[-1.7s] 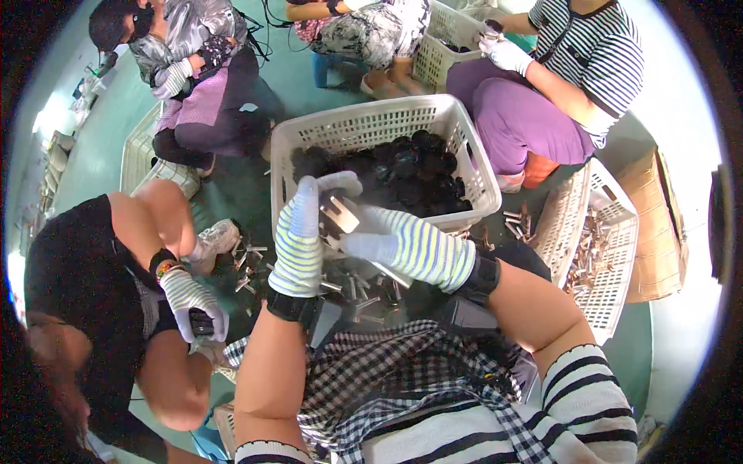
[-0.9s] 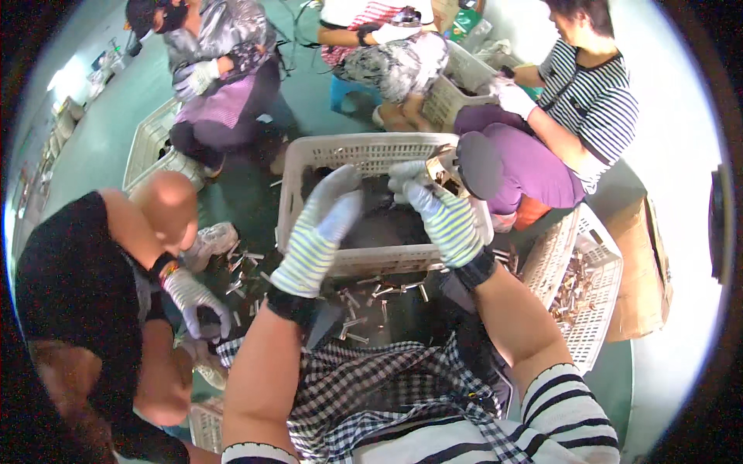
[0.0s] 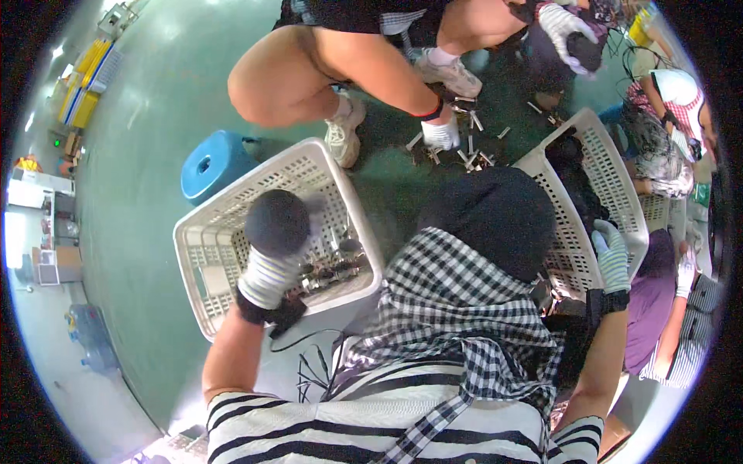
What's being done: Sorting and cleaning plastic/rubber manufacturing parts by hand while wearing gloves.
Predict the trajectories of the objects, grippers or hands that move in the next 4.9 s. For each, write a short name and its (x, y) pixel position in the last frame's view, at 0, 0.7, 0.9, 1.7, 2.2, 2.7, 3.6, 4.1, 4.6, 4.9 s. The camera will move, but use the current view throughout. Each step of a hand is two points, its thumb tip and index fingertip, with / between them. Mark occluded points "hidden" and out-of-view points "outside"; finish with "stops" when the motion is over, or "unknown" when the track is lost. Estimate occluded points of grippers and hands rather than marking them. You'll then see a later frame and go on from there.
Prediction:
black round plastic part: (277, 223) (325, 243) (323, 245) hidden hidden hidden hidden hidden hidden hidden
white perforated plastic basket: (279, 241) (279, 241) (279, 241) (292, 232) (337, 185) (354, 173) (398, 132) stops
left hand: (314, 227)/(319, 208) (319, 251)/(326, 246) (319, 252)/(324, 248) (334, 273)/(335, 257) (393, 220)/(397, 207) (416, 203)/(420, 191) (652, 188)/(647, 187) (636, 137)/(643, 125) (642, 139)/(647, 129) (641, 134)/(645, 130)
right hand: (597, 234)/(598, 223) (583, 265)/(585, 253) (575, 269)/(580, 253) (576, 275)/(581, 259) (574, 274)/(578, 261) (576, 271)/(577, 258) (618, 269)/(618, 256) (542, 274)/(542, 270) (505, 252)/(503, 245) (492, 251)/(494, 235)

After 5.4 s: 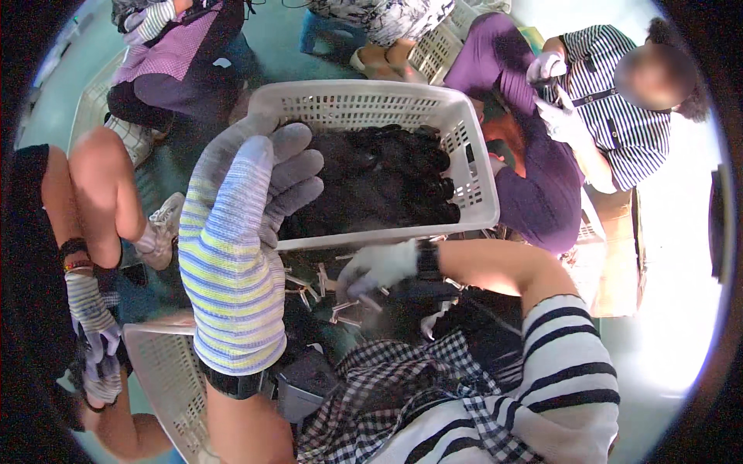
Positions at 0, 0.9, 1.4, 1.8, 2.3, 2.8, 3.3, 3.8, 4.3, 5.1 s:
black round plastic part: hidden hidden hidden (419, 186) (339, 223) (307, 220) (290, 240) (316, 278) (344, 302) (272, 198)
forked metal bracket with stem: hidden hidden hidden hidden (436, 208) (518, 268) (423, 333) (388, 320) (356, 317) (333, 216)
left hand: (239, 183)/(277, 125) (309, 147)/(312, 133) (303, 141)/(309, 123) (322, 146)/(356, 139) (293, 149)/(360, 145) (209, 127)/(326, 132) (178, 142)/(318, 154) (233, 209)/(352, 216) (272, 251)/(372, 245) (207, 188)/(260, 154)
right hand: (347, 291)/(339, 294) (383, 215)/(370, 201) (384, 195)/(381, 183) (422, 161)/(423, 132) (396, 235)/(412, 180) (554, 377)/(449, 259) (484, 408)/(369, 339) (402, 399)/(368, 358) (363, 349)/(374, 354) (391, 268)/(376, 256)

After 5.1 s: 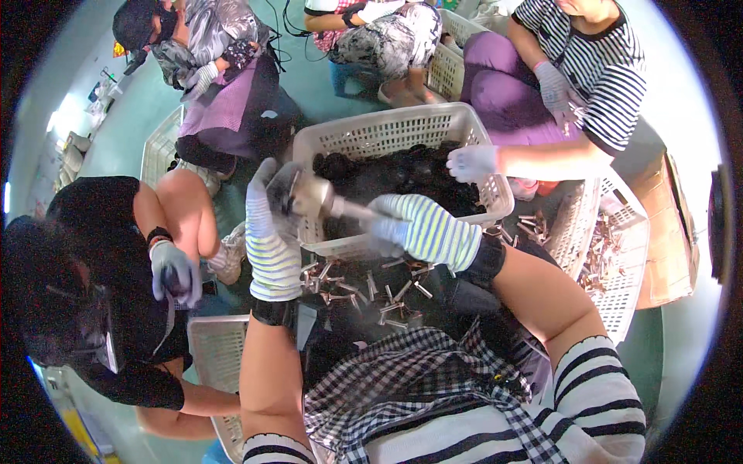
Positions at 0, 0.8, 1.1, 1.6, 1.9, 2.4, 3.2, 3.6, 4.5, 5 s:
black round plastic part: (287, 191) (297, 157) (222, 168) (213, 400) (292, 412) hidden hidden hidden hidden hidden
forked metal bracket with stem: (323, 200) (302, 191) (248, 195) hidden hidden hidden hidden hidden hidden hidden
left hand: (249, 183)/(281, 170) (328, 199)/(329, 180) (278, 209)/(273, 186) (217, 393)/(207, 379) (284, 426)/(279, 420) (305, 434)/(304, 433) (304, 436)/(302, 430) (291, 444)/(282, 435) (140, 274)/(136, 213) (269, 211)/(265, 174)
right hand: (366, 233)/(363, 230) (379, 250)/(381, 234) (410, 232)/(404, 216) (425, 216)/(410, 199) (436, 204)/(419, 189) (437, 201)/(421, 188) (428, 192)/(424, 186) (419, 225)/(408, 202) (427, 231)/(419, 209) (428, 235)/(421, 216)

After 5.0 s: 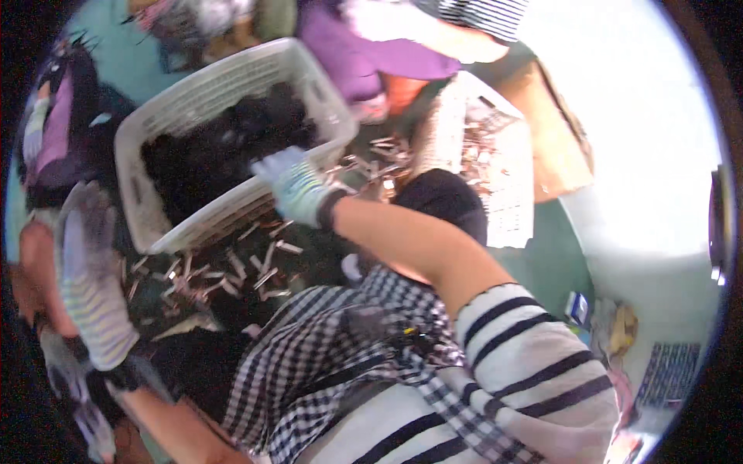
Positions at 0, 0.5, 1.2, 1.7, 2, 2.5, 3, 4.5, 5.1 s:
handful of metal brackets: hidden hidden (453, 199) hidden hidden hidden (487, 177) (236, 237) (240, 289)
left hand: (94, 232)/(83, 190) (107, 226)/(95, 194) (121, 254)/(105, 210) (127, 259)/(113, 212) (119, 250)/(109, 203) (121, 266)/(112, 222) (121, 282)/(108, 244) (70, 296)/(68, 266) (83, 275)/(85, 244)
right hand: (282, 191)/(269, 172) (349, 155)/(331, 83) (449, 210)/(454, 197) (425, 208)/(421, 190) (422, 216)/(417, 203) (431, 213)/(426, 208) (480, 188)/(483, 171) (242, 229)/(225, 213) (213, 183)/(205, 194)

